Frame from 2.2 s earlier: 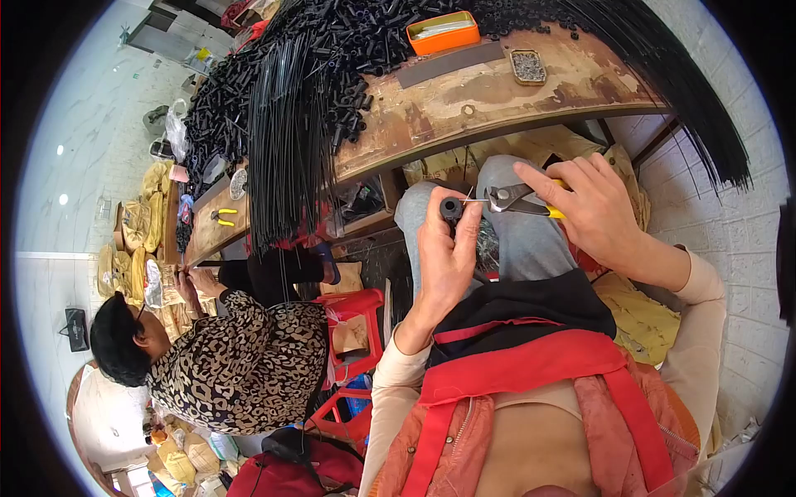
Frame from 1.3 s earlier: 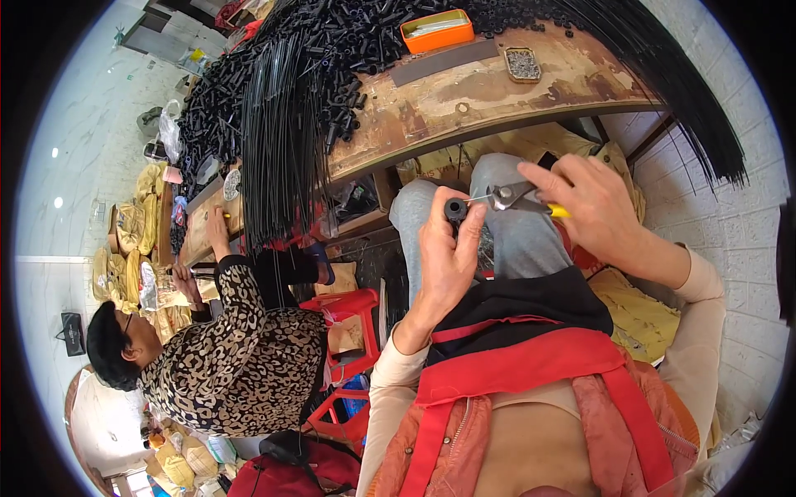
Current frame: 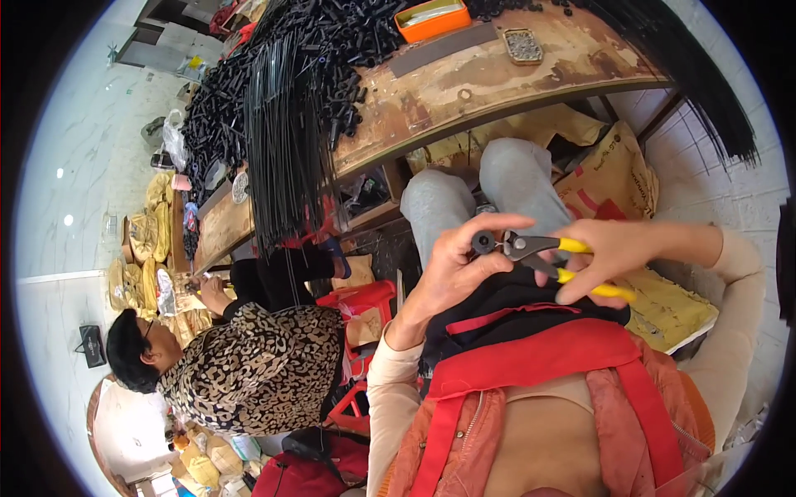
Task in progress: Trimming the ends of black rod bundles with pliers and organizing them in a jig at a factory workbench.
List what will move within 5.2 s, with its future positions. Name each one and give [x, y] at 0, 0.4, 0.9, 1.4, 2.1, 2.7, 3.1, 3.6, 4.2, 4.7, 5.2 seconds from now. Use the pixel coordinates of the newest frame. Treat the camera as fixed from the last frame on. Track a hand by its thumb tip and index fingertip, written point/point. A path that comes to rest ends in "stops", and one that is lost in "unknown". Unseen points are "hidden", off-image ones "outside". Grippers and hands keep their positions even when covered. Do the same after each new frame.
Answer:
yellow-handled cutting pliers: [547, 255] [544, 246] [528, 210] [521, 193] [526, 205] [514, 60] [516, 29] [550, 55] [557, 192] [560, 220] [555, 215]
black rod bundle with round plastic cap: [484, 244] [473, 227] [461, 207] [454, 205] [459, 203] [454, 154] [462, 165] [474, 208] [482, 218] [485, 219] [470, 220]
left hand: [511, 265]/[511, 219] [500, 248]/[513, 210] [486, 221]/[497, 186] [488, 217]/[490, 180] [479, 213]/[479, 199] [468, 152]/[475, 132] [479, 164]/[483, 138] [492, 212]/[497, 176] [464, 219]/[506, 184] [477, 223]/[507, 183] [459, 227]/[492, 181]
right hand: [566, 300]/[553, 264] [569, 296]/[564, 279] [556, 237]/[544, 194] [559, 209]/[548, 165] [538, 223]/[553, 217] [537, 53]/[530, 48] [529, 36]/[531, 37] [528, 71]/[522, 75] [519, 215]/[514, 202] [523, 228]/[508, 201] [504, 220]/[501, 210]

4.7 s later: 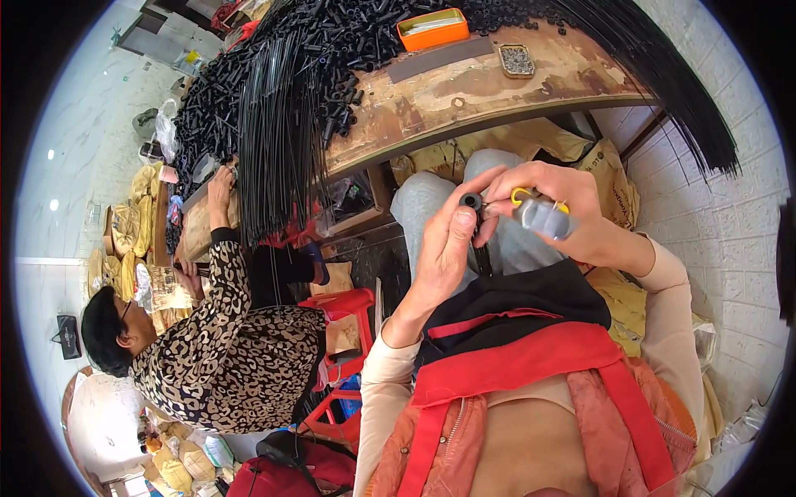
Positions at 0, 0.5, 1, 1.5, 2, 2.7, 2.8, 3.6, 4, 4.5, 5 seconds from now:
yellow-handled cutting pliers: [540, 214] [529, 210] [526, 241] [507, 192] [535, 216] [526, 186] [539, 134] [586, 72] stops
black rod bundle with round plastic cap: [471, 207] [458, 207] [457, 204] [434, 196] [466, 206] [462, 209] [447, 215] hidden hidden hidden hidden
bundle of thin black rods: hidden hidden hidden hidden hidden hidden hidden hidden hidden [638, 30] outside
left hand: [466, 208]/[492, 177] [449, 211]/[479, 175] [458, 205]/[475, 168] [410, 187]/[463, 167] [453, 203]/[482, 214] [440, 178]/[476, 166] [304, 126]/[366, 104] [391, 249]/[381, 241] [398, 221]/[395, 208] [439, 230]/[441, 219] [486, 173]/[495, 159]
right hand: [507, 215]/[494, 188] [490, 207]/[488, 197] [494, 206]/[483, 196] [517, 211]/[519, 207] [542, 228]/[535, 231] [532, 213]/[539, 209] [548, 155]/[556, 159] [623, 69]/[628, 66] [626, 68]/[628, 63] [630, 28]/[636, 27] outside

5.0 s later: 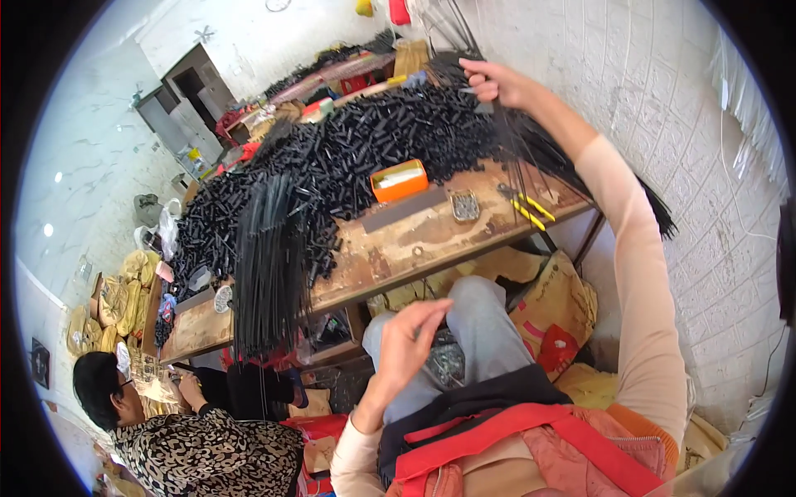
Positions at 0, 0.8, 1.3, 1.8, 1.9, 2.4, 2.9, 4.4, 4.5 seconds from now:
bundle of thin black rods: [490, 99] [334, 265] [375, 304] [392, 300] [376, 298] [393, 288] [428, 188] [394, 284] [395, 281]
left hand: [439, 314]/[446, 302] [344, 284]/[364, 288] [379, 324]/[400, 299] [395, 316]/[414, 299] [383, 313]/[407, 305] [382, 330]/[415, 332] [345, 269]/[365, 268] [381, 284]/[413, 276] [384, 283]/[415, 276]
right hand: [462, 62]/[473, 74] [357, 128]/[351, 139] [344, 172]/[339, 199] [356, 206]/[351, 214] [359, 204]/[342, 216] [398, 60]/[391, 72] [410, 81]/[407, 93] [368, 233]/[350, 238] [369, 238]/[351, 241]

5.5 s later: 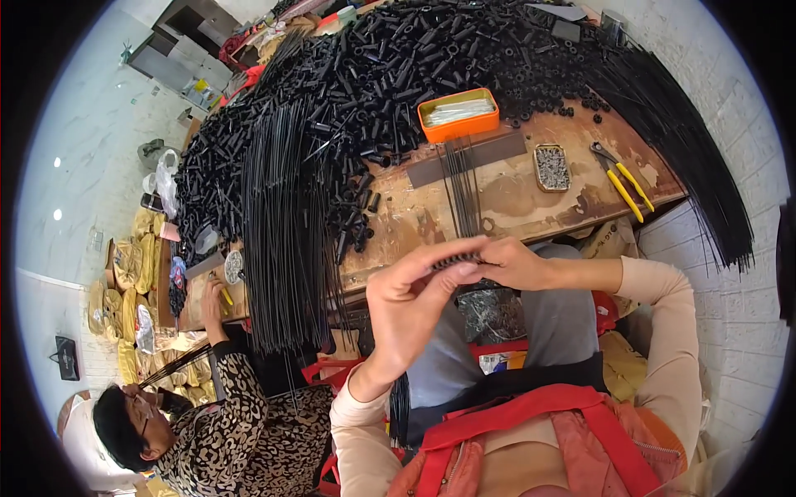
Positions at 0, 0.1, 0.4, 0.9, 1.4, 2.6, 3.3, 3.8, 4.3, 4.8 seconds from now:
bundle of thin black rods: [465, 230] [466, 225] [464, 223] [460, 212] [462, 233] [462, 238] stops
thin silver wire: hidden hidden hidden [444, 105] [479, 210] [471, 212] [476, 210] [489, 215] [481, 219] [467, 233]
left hand: [465, 272]/[470, 245] [468, 274]/[474, 249] [481, 281]/[488, 252] [475, 262]/[472, 222] [465, 226]/[468, 201] [458, 225]/[463, 205] [461, 221]/[466, 202] [462, 232]/[465, 206] [467, 238]/[472, 206] [470, 243]/[473, 209]
right hand: [471, 279]/[457, 259] [472, 281]/[457, 257] [459, 130]/[456, 126] [464, 105]/[462, 103] [542, 224]/[484, 205] [529, 227]/[474, 206] [537, 224]/[483, 205] [544, 224]/[516, 205] [545, 230]/[518, 207] [531, 236]/[508, 220]

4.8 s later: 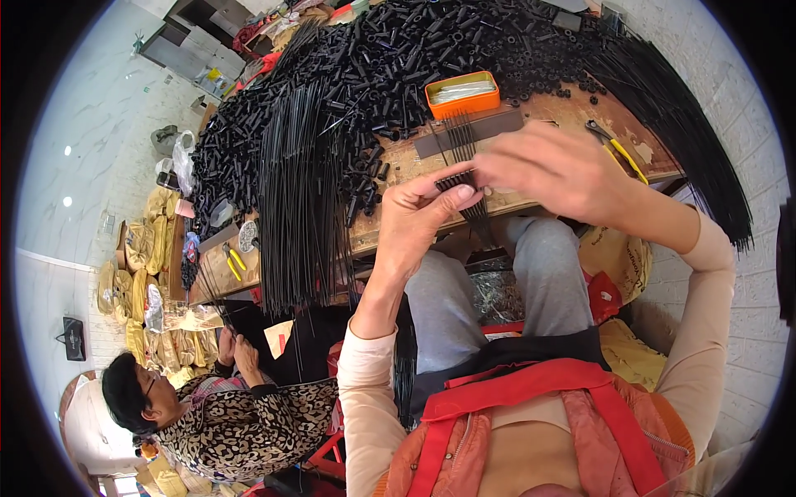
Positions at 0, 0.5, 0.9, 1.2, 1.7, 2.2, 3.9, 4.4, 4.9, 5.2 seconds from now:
bundle of thin black rods: [465, 186] [476, 187] [466, 175] [464, 171] [466, 178] [468, 179] [484, 235] hidden hidden hidden
thin silver wire: [465, 173] [450, 181] [477, 222] [503, 214] [504, 238] [492, 242] [492, 367] hidden hidden hidden
left hand: [470, 189]/[473, 161] [474, 235]/[469, 180] [491, 231]/[493, 189] [487, 231]/[493, 182] [478, 231]/[491, 179] [488, 228]/[492, 180] [462, 228]/[494, 192] unknown
right hand: [523, 179]/[500, 159] [498, 132]/[485, 115] [488, 126]/[488, 116] [465, 92]/[465, 87] [478, 107]/[468, 104] [486, 122]/[465, 113] [484, 118]/[476, 117] [485, 121]/[468, 117] [485, 119]/[469, 120] [477, 118]/[465, 117]

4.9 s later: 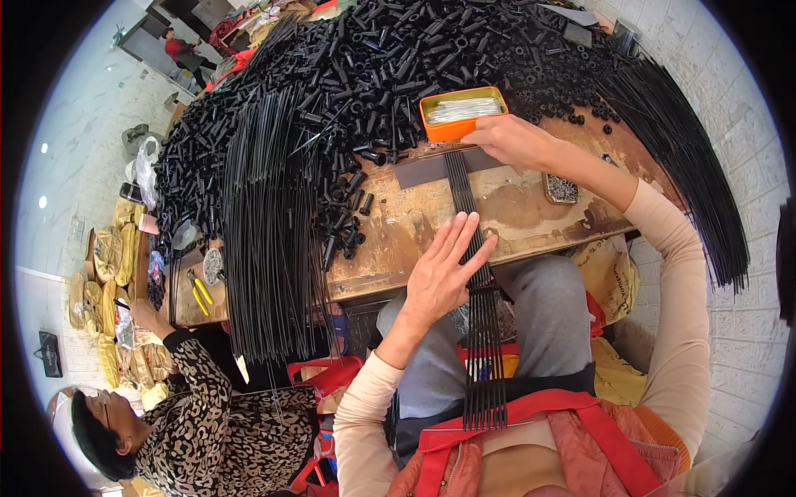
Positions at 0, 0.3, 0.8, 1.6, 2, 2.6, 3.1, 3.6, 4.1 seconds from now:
bundle of thin black rods: hidden hidden [482, 286] [478, 276] [500, 189] [513, 379] [528, 281] [486, 321] [464, 307]
thin silver wire: hidden hidden [481, 428] [480, 400] hidden hidden hidden hidden hidden
thin silver wire: [450, 148] [445, 150] [444, 152] [446, 154] hidden hidden hidden [469, 303] [452, 289]
right hand: [486, 145]/[467, 144] [476, 142]/[462, 140] [464, 145]/[462, 141] [505, 195]/[476, 162] [494, 274]/[482, 272] [606, 380]/[618, 462] [534, 289]/[520, 322] [473, 352]/[472, 357] [449, 316]/[451, 313]

